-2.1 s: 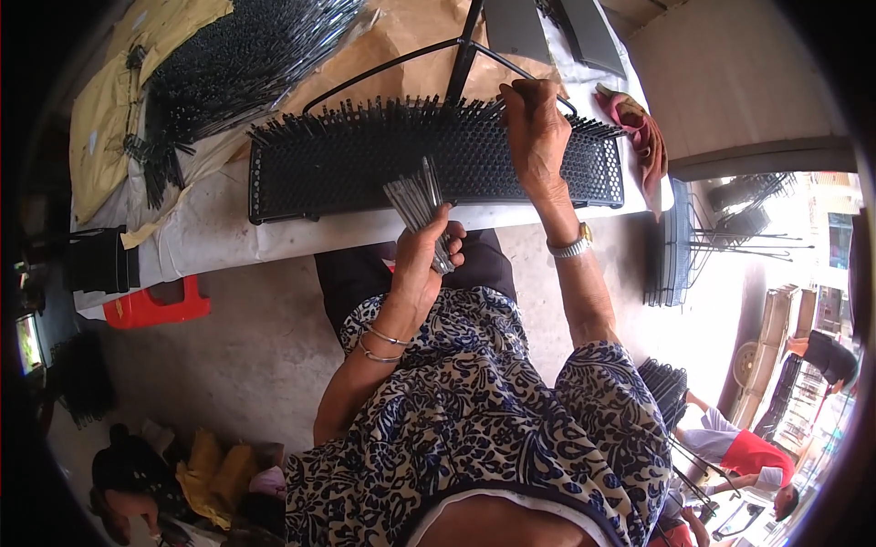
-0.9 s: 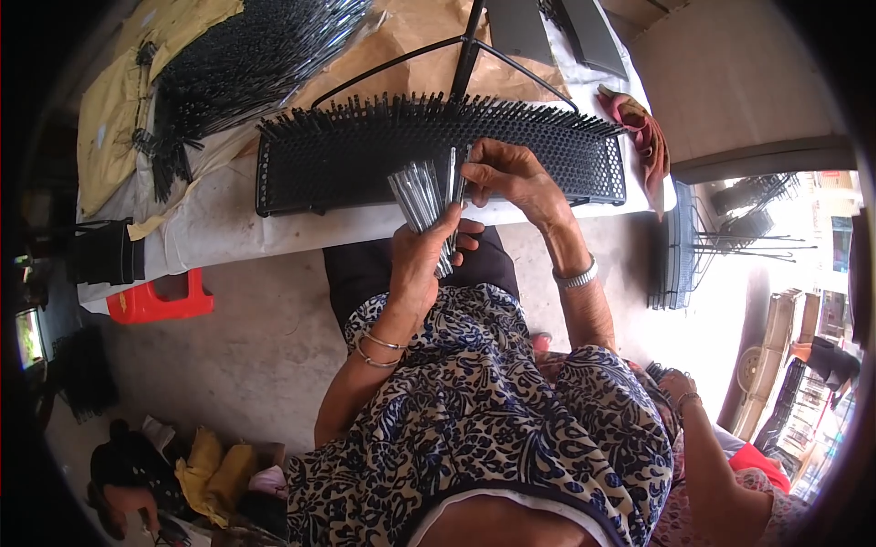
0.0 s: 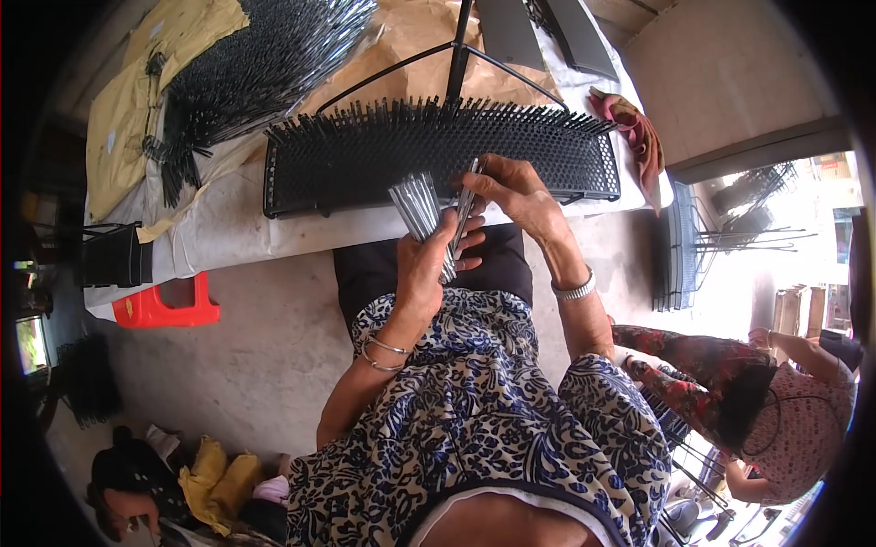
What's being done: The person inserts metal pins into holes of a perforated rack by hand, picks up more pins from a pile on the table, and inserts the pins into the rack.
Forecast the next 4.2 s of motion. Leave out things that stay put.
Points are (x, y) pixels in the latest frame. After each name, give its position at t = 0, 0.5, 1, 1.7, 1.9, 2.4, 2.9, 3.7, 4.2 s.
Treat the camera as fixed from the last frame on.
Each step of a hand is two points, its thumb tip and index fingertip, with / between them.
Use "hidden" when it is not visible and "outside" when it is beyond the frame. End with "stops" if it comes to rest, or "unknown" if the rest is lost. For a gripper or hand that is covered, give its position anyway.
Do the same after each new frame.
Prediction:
thin metal pin: (467, 191) (445, 178) (468, 183) (497, 106) hidden hidden hidden hidden hidden
thin metal pin: hidden hidden hidden hidden hidden hidden (457, 181) (480, 177) (519, 100)
left hand: (450, 208)/(462, 212) (436, 190)/(448, 198) (457, 204)/(464, 211) (449, 202)/(458, 207) (452, 199)/(463, 206) (449, 202)/(458, 210) (454, 204)/(463, 211) (459, 205)/(462, 209) (463, 208)/(472, 213)
right hand: (468, 178)/(465, 181) (456, 235)/(454, 204) (475, 158)/(476, 162) (501, 102)/(506, 94) (483, 108)/(489, 95) (521, 113)/(527, 109) (516, 95)/(522, 90) (503, 138)/(504, 138) (529, 97)/(538, 94)

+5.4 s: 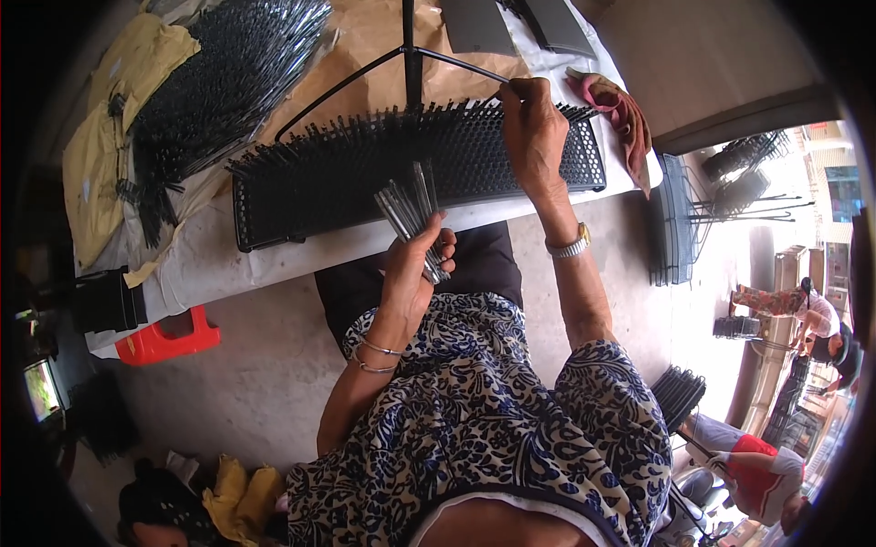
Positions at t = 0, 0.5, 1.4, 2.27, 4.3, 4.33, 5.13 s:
bundle of metal pins: (413, 215) (414, 217) (427, 206) (409, 220) (432, 210) (431, 211) (421, 200)
left hand: (434, 214)/(445, 216) (445, 214)/(454, 217) (457, 206)/(465, 214) (435, 215)/(446, 215) (460, 207)/(473, 211) (460, 207)/(472, 211) (452, 199)/(456, 207)
right hand: (508, 94)/(518, 87) (465, 141)/(477, 133) (536, 98)/(542, 95) (493, 106)/(495, 96) (461, 183)/(467, 190) (459, 189)/(464, 196) (479, 169)/(479, 171)

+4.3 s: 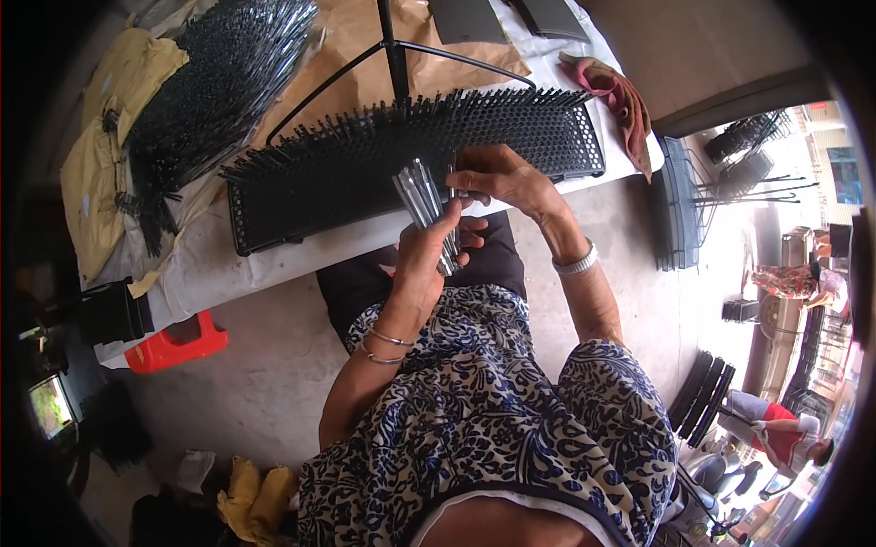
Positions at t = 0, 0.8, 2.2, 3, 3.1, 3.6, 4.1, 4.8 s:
thin metal pin: hidden hidden hidden hidden hidden hidden (467, 175) (493, 150)
left hand: (455, 198)/(468, 203) (446, 191)/(451, 199) (456, 200)/(468, 198) (454, 198)/(470, 200) (453, 202)/(470, 203) (452, 201)/(468, 201) (469, 205)/(481, 207) (459, 203)/(473, 214)
right hand: (452, 181)/(459, 187) (472, 159)/(473, 161) (479, 106)/(491, 88) (539, 84)/(537, 80) (533, 80)/(532, 76) (504, 95)/(501, 77) (458, 171)/(466, 178) (516, 110)/(514, 121)

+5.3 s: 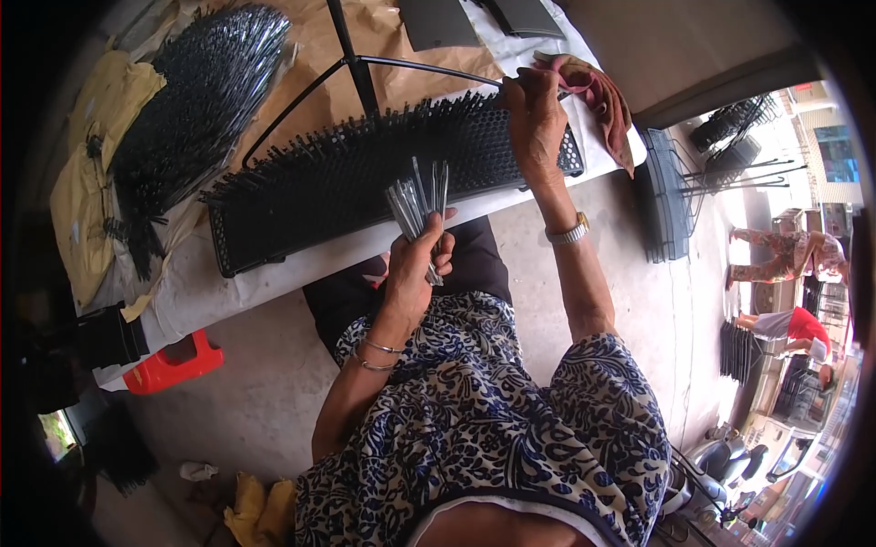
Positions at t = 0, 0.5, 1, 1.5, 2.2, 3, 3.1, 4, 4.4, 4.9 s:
bundle of metal pins: (413, 215) (415, 217) (416, 219) (409, 214) (414, 204) (418, 198) (420, 200) (437, 212) (439, 204) (447, 203)
thin metal pin: hidden hidden (451, 195) (455, 188) (451, 182) (475, 172) (476, 173) (503, 90) hidden hidden
thin metal pin: hidden hidden hidden hidden hidden hidden hidden hidden (460, 174) (482, 176)
left hand: (437, 213)/(453, 215) (439, 214)/(455, 213) (444, 218)/(465, 219) (431, 208)/(453, 206) (442, 204)/(454, 206) (453, 200)/(456, 204) (455, 203)/(458, 206) (452, 213)/(467, 216) (460, 206)/(473, 207) (475, 208)/(482, 209)
right hand: (511, 83)/(525, 82) (495, 85)/(500, 79) (457, 184)/(457, 178) (458, 155)/(460, 163) (470, 168)/(468, 168) (505, 113)/(500, 118) (503, 115)/(496, 120) (512, 82)/(511, 74) (513, 101)/(520, 83) (488, 158)/(483, 148)

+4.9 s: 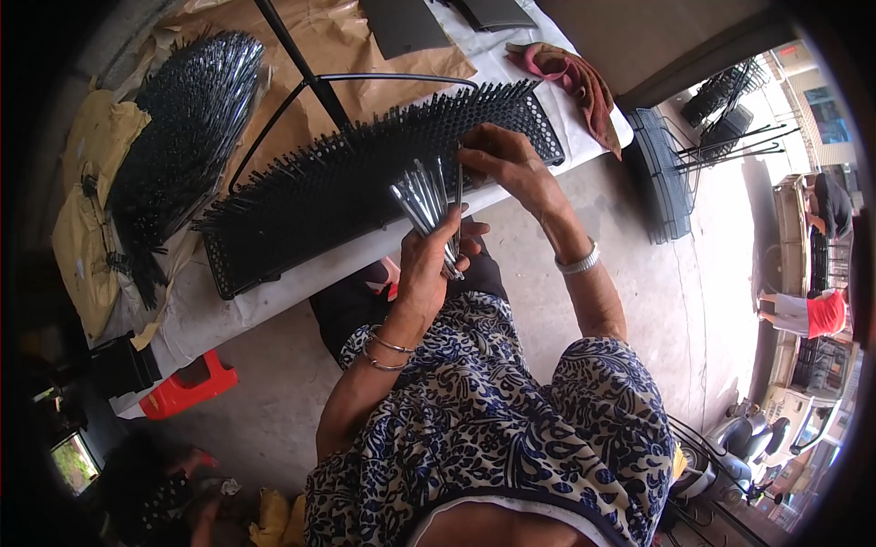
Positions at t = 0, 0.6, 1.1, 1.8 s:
bundle of metal pins: (428, 206) (427, 204) (443, 210) (447, 210)
thin metal pin: (460, 175) (460, 178) (492, 90) (476, 82)
right hand: (463, 157)/(458, 148) (461, 160)/(464, 164) (507, 78)/(514, 74) (487, 83)/(484, 66)

